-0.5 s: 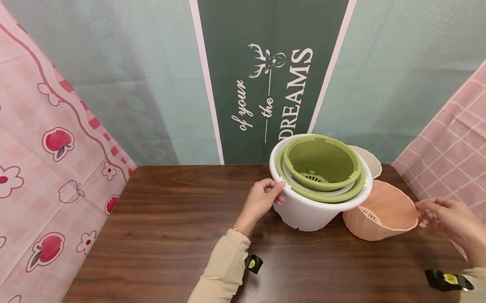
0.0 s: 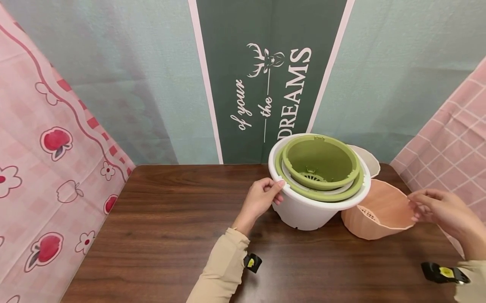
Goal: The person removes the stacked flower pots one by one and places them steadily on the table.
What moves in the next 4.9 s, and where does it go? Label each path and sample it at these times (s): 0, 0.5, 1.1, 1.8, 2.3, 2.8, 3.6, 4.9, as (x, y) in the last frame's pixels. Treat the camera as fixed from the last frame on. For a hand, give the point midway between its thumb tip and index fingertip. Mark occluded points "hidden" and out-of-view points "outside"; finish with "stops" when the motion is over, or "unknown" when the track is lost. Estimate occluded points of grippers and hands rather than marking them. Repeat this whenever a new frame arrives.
left hand: (288, 189) (288, 189) (288, 189) (288, 189) (288, 189) (288, 188) (285, 180) (294, 168)
right hand: (420, 199) (406, 190) (385, 184) (376, 183) stops

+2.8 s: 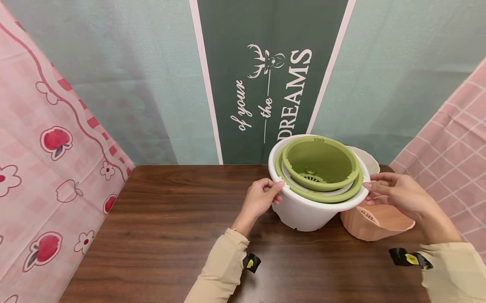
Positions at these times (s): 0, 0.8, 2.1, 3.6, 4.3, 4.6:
left hand: (288, 189) (285, 181) (294, 169) stops

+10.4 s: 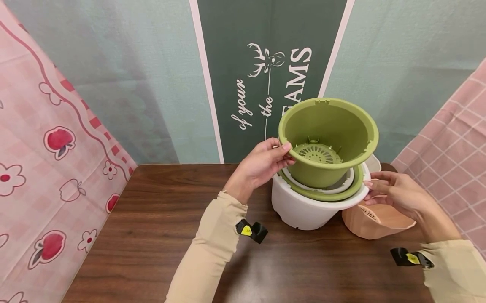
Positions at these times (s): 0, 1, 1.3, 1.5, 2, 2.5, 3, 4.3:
small green flower pot: (327, 144) (314, 128) (302, 123) (294, 120) (275, 119) (260, 119) (248, 123) (241, 155)
left hand: (294, 146) (280, 135) (269, 131) (261, 128) (245, 125) (233, 124) (225, 127) (226, 158)

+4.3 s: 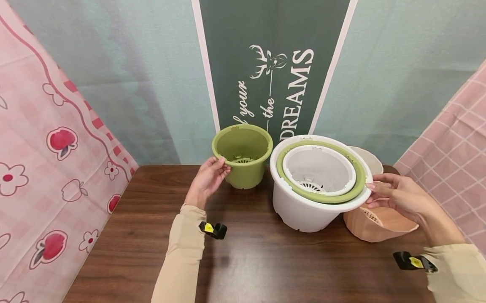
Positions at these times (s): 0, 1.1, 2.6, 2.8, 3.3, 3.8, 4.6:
small green flower pot: (243, 157) (246, 167) (249, 164) stops
left hand: (228, 159) (234, 173) (236, 172) (237, 172) (237, 172) (240, 175) (248, 173)

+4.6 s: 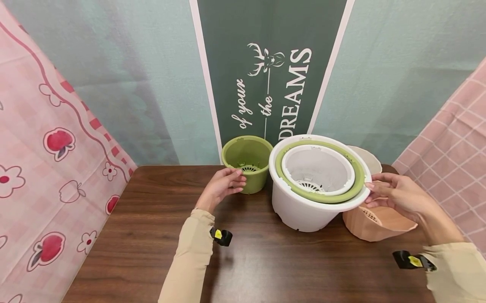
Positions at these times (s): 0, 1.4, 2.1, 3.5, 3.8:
left hand: (246, 173) (265, 163) (276, 162) (296, 165) (296, 168)

